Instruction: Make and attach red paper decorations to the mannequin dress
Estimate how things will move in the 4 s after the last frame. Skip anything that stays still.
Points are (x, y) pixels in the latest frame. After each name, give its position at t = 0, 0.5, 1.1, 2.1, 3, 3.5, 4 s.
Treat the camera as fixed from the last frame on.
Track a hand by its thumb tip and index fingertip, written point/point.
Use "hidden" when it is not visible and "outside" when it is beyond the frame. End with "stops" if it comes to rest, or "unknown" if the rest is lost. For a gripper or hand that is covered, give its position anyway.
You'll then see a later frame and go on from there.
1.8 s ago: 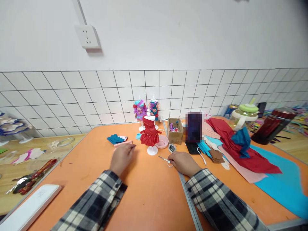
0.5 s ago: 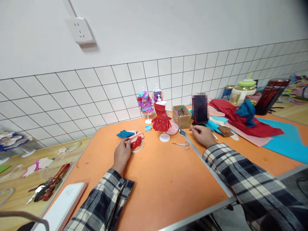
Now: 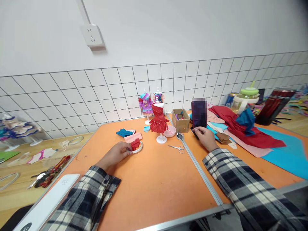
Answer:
small metal scissors: (178, 148) (175, 156) (167, 151) hidden (169, 153) (169, 153) (165, 154)
white tape roll: (136, 147) (123, 132) (130, 148) (131, 144) stops
red crepe paper piece: (135, 144) (135, 144) (135, 144) (153, 159) (158, 151) (151, 164) (147, 159)
left hand: (132, 152)/(131, 151) (122, 136)/(124, 138) (129, 153)/(130, 152) (153, 157)/(150, 156) (142, 146)/(137, 139) (153, 158)/(152, 164) (149, 152)/(148, 151)
right hand: (194, 130)/(191, 132) (177, 160)/(176, 154) (171, 151)/(169, 147) (154, 153)/(154, 156) (165, 143)/(166, 144) (165, 144)/(163, 148) (172, 153)/(170, 155)

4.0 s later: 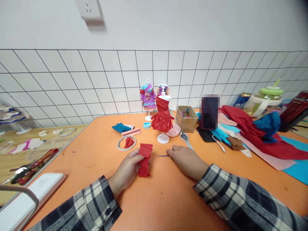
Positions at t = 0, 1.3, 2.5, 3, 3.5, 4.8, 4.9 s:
small metal scissors: (166, 156) (166, 177) (169, 182) (170, 179) (168, 179) (167, 176) (166, 177)
red crepe paper piece: (144, 160) (152, 167) (152, 167) (151, 172) (153, 169) (155, 170) (157, 170)
left hand: (148, 154)/(147, 153) (158, 166)/(157, 148) (154, 165)/(151, 161) (158, 171)/(154, 178) (155, 166)/(153, 172) (153, 165)/(157, 158) (154, 164)/(155, 166)
right hand: (175, 156)/(172, 158) (165, 186)/(170, 186) (170, 196)/(163, 185) (171, 186)/(162, 186) (168, 190)/(160, 184) (165, 190)/(161, 180) (166, 190)/(161, 180)

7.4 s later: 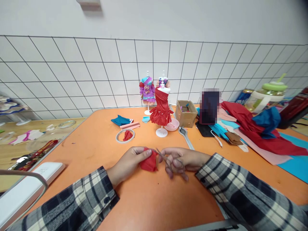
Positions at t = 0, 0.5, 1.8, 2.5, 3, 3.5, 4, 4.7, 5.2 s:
small metal scissors: (166, 161) (169, 150) (167, 149) (167, 149) (167, 149) hidden hidden hidden hidden
red crepe paper piece: (150, 160) (145, 150) hidden (121, 142) (134, 149) (146, 154) (155, 148) (156, 147) (154, 151)
short flat red paper strip: hidden hidden (134, 142) (142, 140) stops
left hand: (152, 152)/(156, 157) (146, 144)/(149, 139) (125, 141)/(127, 140) (117, 144)/(124, 130) (132, 144)/(133, 134) (149, 147)/(143, 129) (157, 157)/(158, 153) (158, 162)/(158, 150) (155, 156)/(156, 158)
right hand: (171, 162)/(161, 163) (171, 154)/(168, 144) (140, 149)/(134, 148) unknown

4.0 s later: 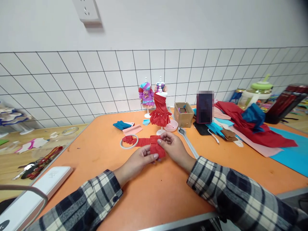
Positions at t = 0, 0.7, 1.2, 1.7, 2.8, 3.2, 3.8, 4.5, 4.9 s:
small metal scissors: hidden hidden hidden (171, 149) (164, 156) (164, 158) (162, 158) (168, 150) (164, 158)
red crepe paper piece: (157, 147) (158, 146) (157, 150) (148, 148) (147, 150) (147, 150) (150, 154) (150, 144) (150, 151)
left hand: (160, 155)/(160, 152) (161, 159)/(160, 149) (157, 154)/(159, 156) (147, 143)/(148, 144) (151, 149)/(152, 146) (150, 150)/(152, 146) (153, 155)/(155, 150) (150, 149)/(151, 146) (152, 154)/(149, 131)
right hand: (158, 140)/(161, 140) (162, 134)/(163, 136) (162, 134)/(163, 136) (174, 151)/(175, 151) (163, 160)/(161, 166) (163, 165)/(162, 166) (163, 166)/(162, 166) (167, 153)/(163, 157) (167, 163)/(161, 167)

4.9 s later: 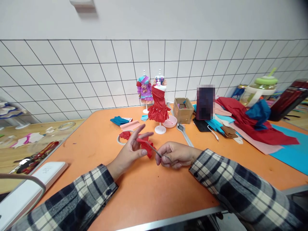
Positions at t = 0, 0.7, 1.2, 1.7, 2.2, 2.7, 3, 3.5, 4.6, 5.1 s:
small metal scissors: (160, 155) (165, 140) (163, 153) (161, 154) (167, 136) (169, 135) (173, 131) (169, 136) (158, 156) (159, 157)
red crepe paper piece: (146, 148) (148, 139) (148, 145) (146, 151) (150, 136) (151, 134) (150, 134) (151, 133) (140, 157) (140, 160)
left hand: (148, 150)/(145, 127) (151, 153)/(150, 146) (146, 150)/(146, 127) (147, 145)/(151, 148) (151, 149)/(151, 144) (149, 148)/(151, 143) (149, 147)/(150, 143) (143, 140)/(144, 130) (145, 147)/(144, 147) (147, 152)/(146, 155)
right hand: (163, 160)/(158, 164) (170, 143)/(163, 147) (164, 156)/(158, 160) (164, 157)/(158, 161) (170, 139)/(163, 143) (172, 136)/(165, 140) (176, 130)/(167, 138) (174, 137)/(169, 143) (165, 160)/(157, 168) (164, 161)/(157, 171)

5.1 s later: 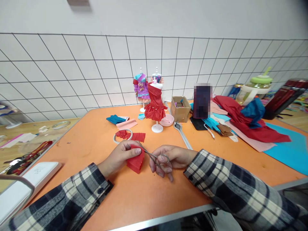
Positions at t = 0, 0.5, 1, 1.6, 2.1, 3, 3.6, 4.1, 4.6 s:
red crepe paper piece: (135, 159) (139, 157) (140, 163) (139, 156) (141, 160) (141, 161) stops
left hand: (142, 151)/(141, 154) (145, 154)/(143, 153) (146, 159)/(143, 160) (142, 150)/(144, 150) (145, 153)/(143, 157) (146, 153)/(147, 152) (146, 151)/(147, 155) stops

